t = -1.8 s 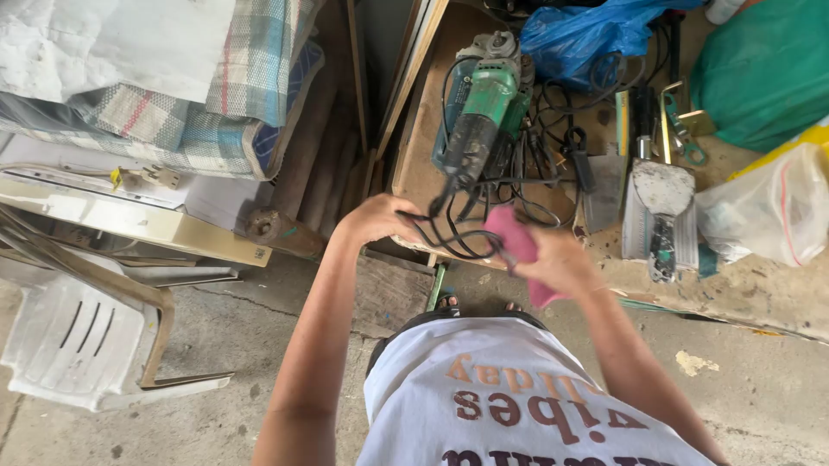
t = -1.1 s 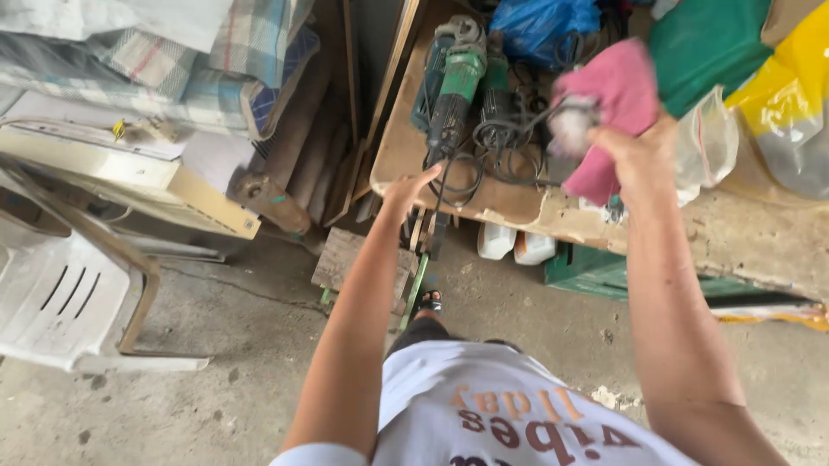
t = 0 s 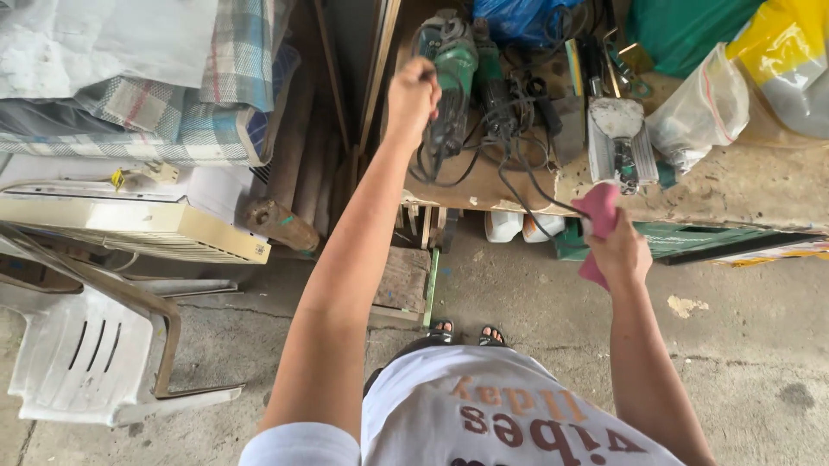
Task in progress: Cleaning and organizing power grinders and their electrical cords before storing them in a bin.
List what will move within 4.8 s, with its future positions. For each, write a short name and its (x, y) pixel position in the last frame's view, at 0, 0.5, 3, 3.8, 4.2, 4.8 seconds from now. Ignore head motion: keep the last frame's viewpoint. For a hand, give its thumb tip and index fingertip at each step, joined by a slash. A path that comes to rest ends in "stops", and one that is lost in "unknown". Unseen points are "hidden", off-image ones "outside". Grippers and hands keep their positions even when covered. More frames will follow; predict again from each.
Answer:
pink cleaning cloth: (597, 220) (487, 185) (615, 117) (523, 224) (463, 238) (472, 242)
green and black angle grinder: (452, 85) (452, 85) (504, 80) (483, 69) (485, 79) (485, 79)
black power cord: (499, 162) (430, 153) (531, 69) (407, 151) (515, 163) (447, 277)
left hand: (427, 85)/(439, 78) (427, 104)/(427, 109) outside (356, 82)/(351, 77) (477, 193)/(451, 145) (416, 226)/(412, 222)
right hand: (585, 237)/(617, 212) (491, 175)/(482, 170) (646, 103)/(627, 62) (520, 240)/(528, 204) (451, 209)/(451, 190) (479, 233)/(459, 208)

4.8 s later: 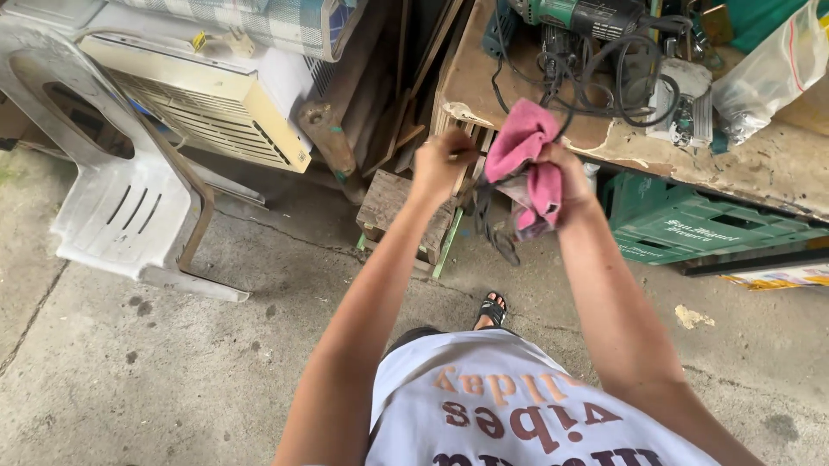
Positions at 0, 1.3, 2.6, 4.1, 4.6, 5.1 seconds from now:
pink cleaning cloth: (525, 166) (536, 146) (519, 256) (497, 176) (501, 146) (671, 111)
black power cord: (490, 201) (471, 170) (463, 155) (451, 216) (456, 191) (482, 149)
left hand: (472, 149)/(469, 145) (459, 159)/(463, 154) (395, 122)/(381, 123) (442, 151)/(450, 145) (473, 204)/(464, 195) (406, 199)/(398, 196)
right hand: (536, 153)/(519, 134) (549, 130)/(532, 120) (516, 214)/(505, 210) (517, 144)/(472, 127) (525, 132)/(492, 94) (695, 115)/(665, 59)

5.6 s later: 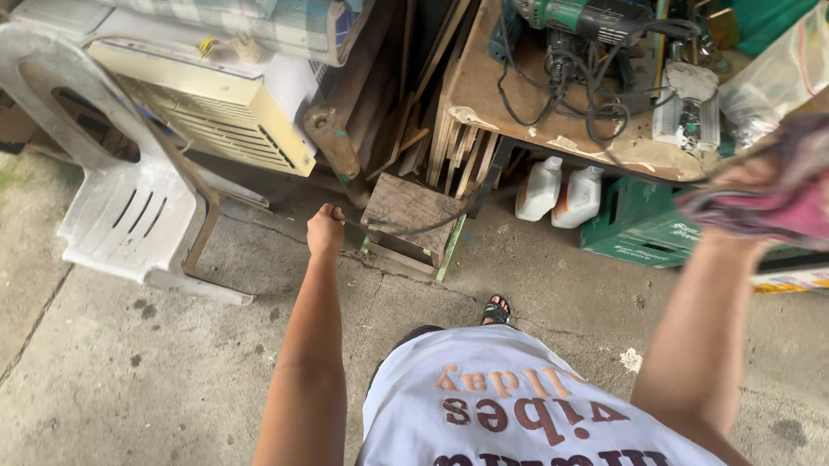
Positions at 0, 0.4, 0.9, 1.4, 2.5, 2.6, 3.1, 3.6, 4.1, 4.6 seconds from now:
pink cleaning cloth: (771, 188) (493, 200) (518, 266) (582, 161) (627, 105) (632, 85) (622, 138) (637, 147) (625, 172) (635, 209)
black power cord: (427, 227) (447, 229) (540, 174) (532, 243) (604, 180) (605, 174) (559, 194) (602, 138) (639, 112) (627, 142)
left hand: (342, 213)/(339, 209) (436, 158)/(438, 169) (510, 170)/(521, 186) (462, 276)/(469, 277) (590, 192)/(583, 200) (586, 203)/(581, 208) (657, 75)/(630, 83) (645, 99)/(636, 103) (660, 56)/(656, 61) (650, 129)/(607, 108)
right hand: outside/(824, 164) (505, 204)/(497, 179) (526, 265)/(515, 251) (644, 180)/(598, 138) (688, 62)/(647, 76) (683, 42)/(642, 49) (630, 99)/(628, 98) (664, 139)/(673, 138) (628, 142)/(625, 142) (639, 183)/(645, 174)

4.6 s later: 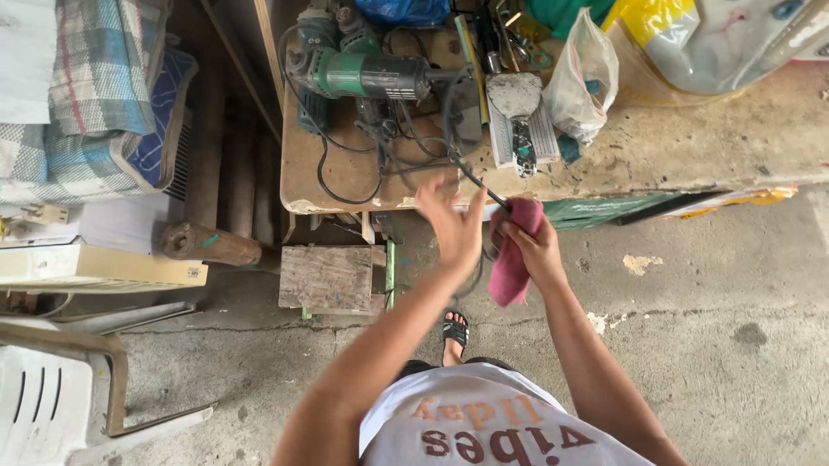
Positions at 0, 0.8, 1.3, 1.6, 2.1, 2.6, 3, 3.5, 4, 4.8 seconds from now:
pink cleaning cloth: (513, 250) (537, 362) (531, 346) (559, 370) (585, 394) (575, 394) (619, 411) (569, 407) (650, 370) (582, 379)
black power cord: (482, 185) (470, 226) (486, 257) (517, 291) (538, 289) (533, 340) (498, 358) (537, 369) (516, 374) (539, 395)
left hand: (484, 190)/(441, 174) (395, 85)/(407, 106) (525, 284)/(522, 281) (479, 237)/(487, 234) (481, 314)/(484, 295) (507, 318)/(506, 307) (292, 289)/(289, 270) (548, 378)/(534, 367) (408, 420)/(405, 420) (544, 435)/(522, 395)
right hand: (506, 225)/(511, 210) (530, 338)/(545, 323) (517, 317)/(539, 294) (545, 349)/(568, 327) (573, 375)/(591, 353) (564, 372)/(580, 351) (614, 382)/(636, 368) (548, 380)/(573, 367) (639, 361)/(661, 350) (571, 382)/(579, 358)

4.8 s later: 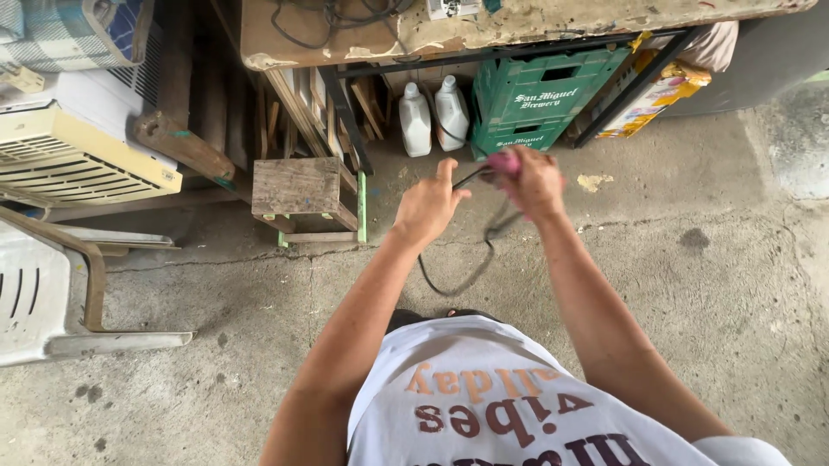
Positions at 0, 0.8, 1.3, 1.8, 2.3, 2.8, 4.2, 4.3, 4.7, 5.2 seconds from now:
pink cleaning cloth: (508, 172) (478, 190) (492, 175) (515, 183) (543, 137) (482, 183) outside stops
black power cord: (469, 179) (447, 184) (466, 204) (439, 180) (458, 191) (435, 208) (409, 75) (398, 86) (380, 51) (336, 34)
left hand: (468, 192)/(451, 168) (466, 202)/(458, 203) (466, 177)/(462, 199) (441, 171)/(456, 170) (448, 211)/(459, 212) (440, 180)/(454, 187) (399, 70)/(410, 78) (394, 75)/(399, 90) (379, 122)/(380, 129) (301, 64)/(303, 75)
right hand: (499, 179)/(504, 152) (453, 179)/(466, 171) (472, 174)/(482, 152) (563, 152)/(528, 150) (583, 98)/(571, 101) (491, 139)/(481, 159) (406, 49)/(395, 44) (400, 73)/(394, 77) outside/(420, 2) (413, 47)/(407, 64)

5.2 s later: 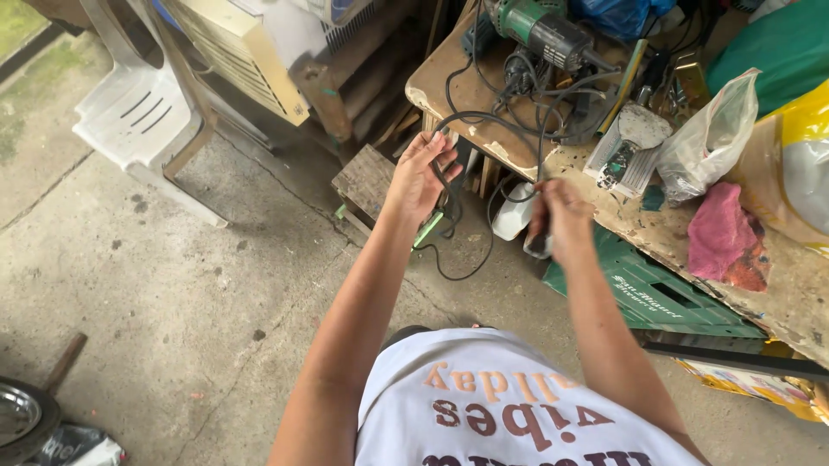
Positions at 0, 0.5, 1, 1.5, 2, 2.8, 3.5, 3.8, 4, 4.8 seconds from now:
green and black angle grinder: (538, 30) (538, 30) (538, 30) (538, 30) (538, 30) (538, 30) (553, 27) (554, 26) (574, 3) (564, 10)
black power cord: (492, 129) (477, 163) (486, 163) (464, 203) (458, 239) (543, 164) (573, 136) (591, 151) (606, 132) (608, 181)
left hand: (442, 136)/(438, 143) (447, 108)/(468, 101) (443, 181)/(438, 185) (427, 194)/(439, 193) (405, 197)/(413, 198) (520, 136)/(515, 130) (537, 53)/(575, 21) (539, 61)/(580, 29) (572, 38)/outside (553, 42)/(600, 15)
right hand: (552, 182)/(536, 190) (483, 186)/(473, 199) (476, 185)/(468, 186) (441, 215)/(434, 203) (481, 221)/(481, 217) (543, 178)/(542, 173) (611, 108)/(607, 111) (627, 105)/(616, 104) (666, 75)/(648, 78) (628, 143)/(610, 149)

